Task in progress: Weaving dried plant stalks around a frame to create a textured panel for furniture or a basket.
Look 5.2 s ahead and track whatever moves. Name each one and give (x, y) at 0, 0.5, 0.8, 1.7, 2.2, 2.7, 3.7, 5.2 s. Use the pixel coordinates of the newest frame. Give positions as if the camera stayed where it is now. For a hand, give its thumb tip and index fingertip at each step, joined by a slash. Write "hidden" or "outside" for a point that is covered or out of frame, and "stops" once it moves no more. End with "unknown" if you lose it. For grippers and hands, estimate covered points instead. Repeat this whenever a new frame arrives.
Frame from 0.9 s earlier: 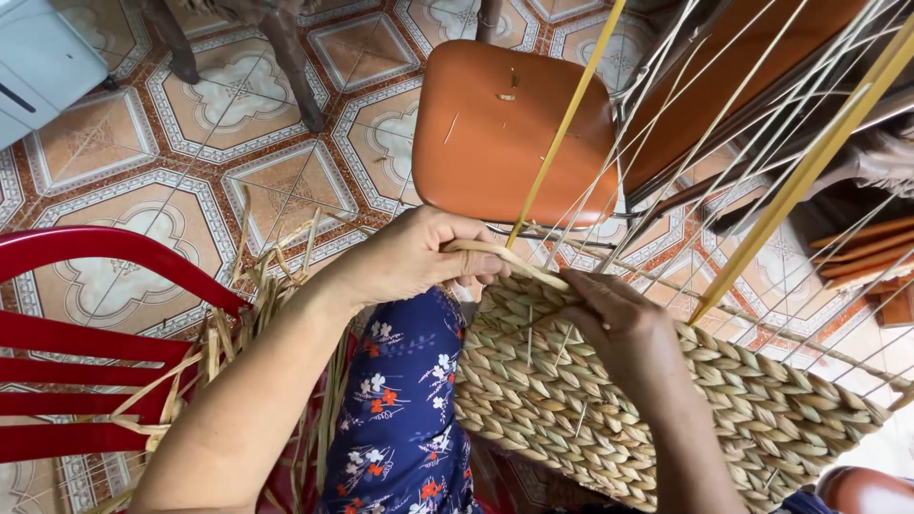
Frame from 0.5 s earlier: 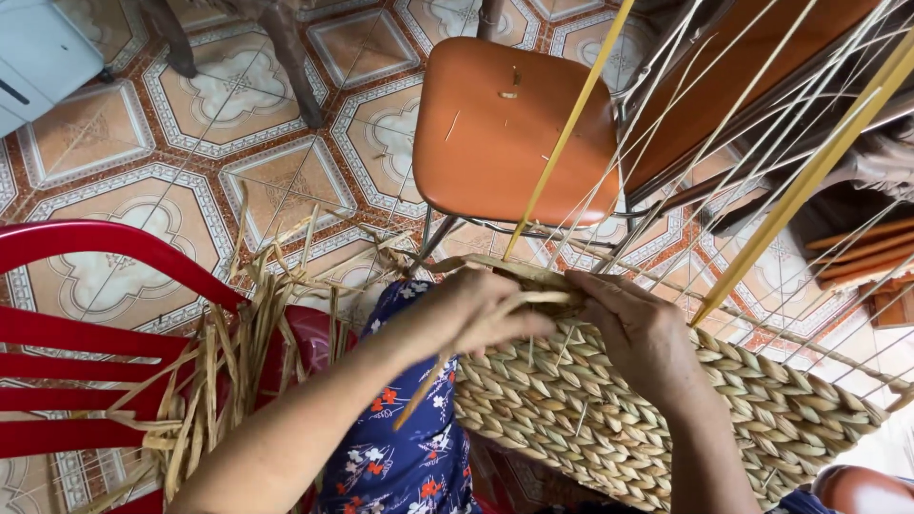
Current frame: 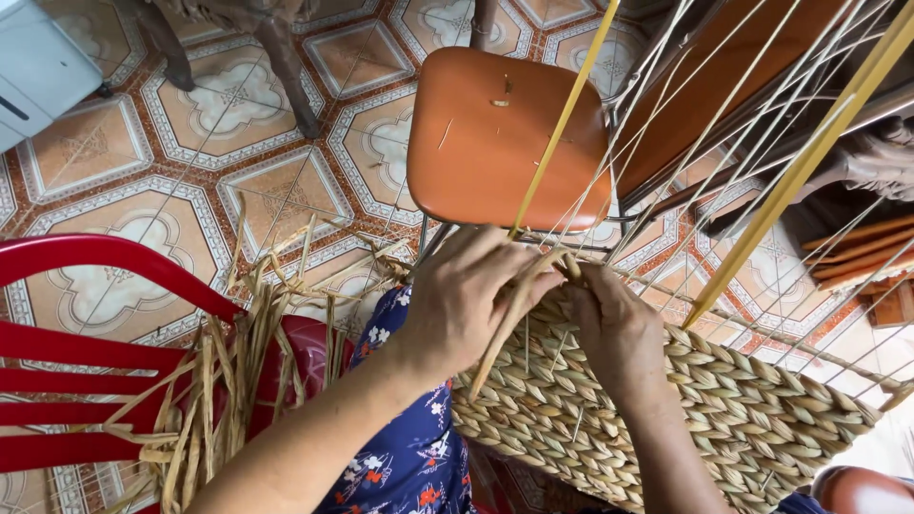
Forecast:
short dried stalk: (511, 314) (639, 200) (434, 225) (348, 235) (456, 157) (484, 113) (663, 349) (591, 187)
long pale dried stalk: hidden hidden hidden (506, 272) (540, 245) (347, 228) (339, 353) hidden
left hand: (551, 280)/(543, 260) (583, 291)/(579, 289) (531, 291)/(533, 259) (512, 290)/(501, 260) (537, 270)/(536, 268) (527, 228)/(543, 239) (542, 312)/(554, 286) (528, 272)/(531, 261)
right hand: (576, 288)/(578, 274) (588, 288)/(584, 277) (562, 292)/(559, 273) (539, 296)/(547, 274) (558, 286)/(565, 270) (573, 283)/(572, 268) (552, 277)/(554, 264) (544, 278)/(548, 269)

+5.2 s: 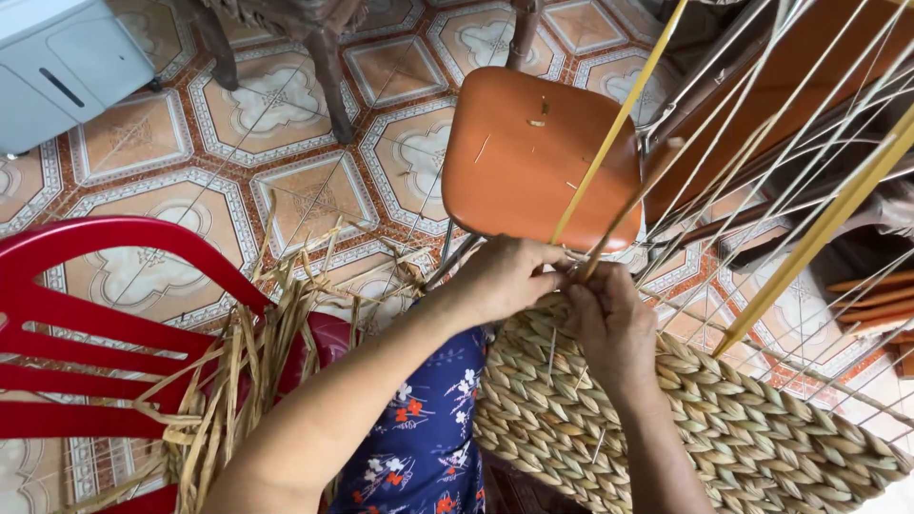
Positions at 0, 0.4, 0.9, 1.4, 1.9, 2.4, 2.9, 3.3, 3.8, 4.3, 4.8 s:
woven stalk panel on frame: (668, 421) (659, 421) (635, 424) (593, 413) (606, 418) (644, 435) (647, 418) (649, 428) (648, 420) stops
short dried stalk: (628, 207) (464, 246) (488, 274) (464, 255) (477, 250) (427, 229) (452, 234) (480, 201) (452, 224) (437, 217) (470, 202)
long greenish dried stalk: hidden hidden hidden hidden (297, 388) (325, 288) (365, 275) (372, 261) (358, 260) (344, 261) (342, 273)
left hand: (561, 284)/(565, 273) (543, 291)/(534, 251) (427, 265)/(423, 260) (327, 340)/(300, 353) (308, 311)/(308, 312) (501, 290)/(511, 277) (540, 294)/(539, 276) (529, 292)/(530, 283) (508, 294)/(514, 271) (531, 307)/(503, 287) (504, 240)/(509, 183)
right hand: (575, 291)/(580, 282) (560, 289)/(554, 275) (569, 284)/(575, 279) (566, 281)/(570, 272) (576, 280)/(577, 279) (574, 294)/(576, 285) (568, 317)/(572, 308) (573, 288)/(575, 283) (592, 279)/(583, 274) (543, 273)/(550, 261) (545, 303)/(535, 262)

